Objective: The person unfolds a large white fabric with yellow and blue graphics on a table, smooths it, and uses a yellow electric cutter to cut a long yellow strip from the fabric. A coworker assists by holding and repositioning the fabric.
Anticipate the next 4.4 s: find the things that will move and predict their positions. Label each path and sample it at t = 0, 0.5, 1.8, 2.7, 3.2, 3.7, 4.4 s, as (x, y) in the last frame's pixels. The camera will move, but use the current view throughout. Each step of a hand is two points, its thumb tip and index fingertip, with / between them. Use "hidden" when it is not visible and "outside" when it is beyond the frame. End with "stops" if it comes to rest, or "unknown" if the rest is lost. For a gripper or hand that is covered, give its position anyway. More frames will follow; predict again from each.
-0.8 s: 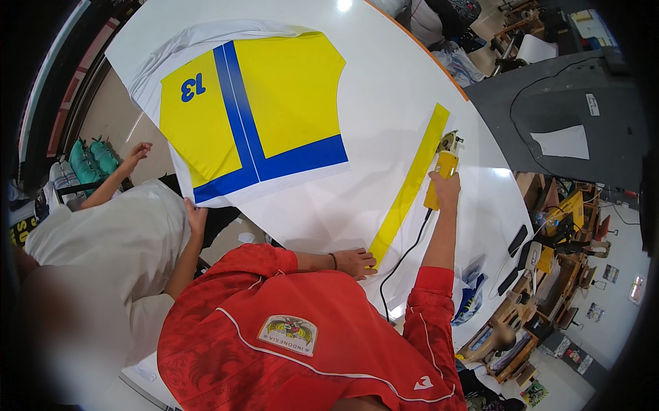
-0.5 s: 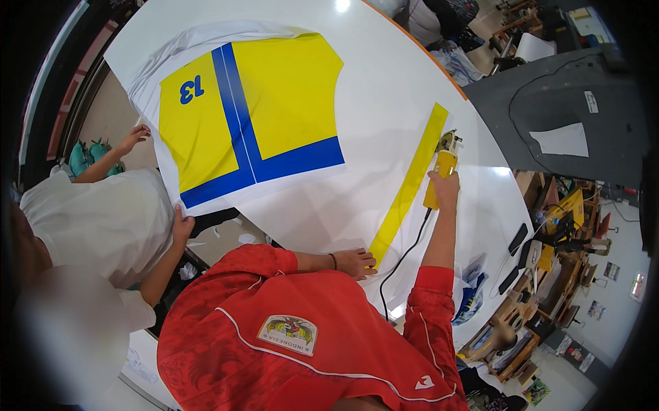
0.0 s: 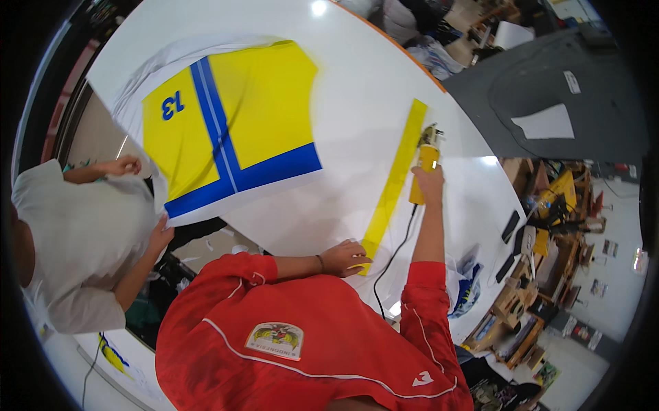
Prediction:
yellow electric fabric cutter: (426, 162) (426, 157) (427, 155) (431, 148) (432, 142) (434, 137) (436, 131)
left hand: (360, 272)/(370, 265) (369, 257)/(384, 244) unknown
right hand: (414, 170)/(429, 168) (413, 164)/(430, 164) (415, 163)/(432, 163) (418, 155)/(436, 155) (420, 149)/(438, 150) (421, 144)/(438, 146) (424, 138)/(439, 140)

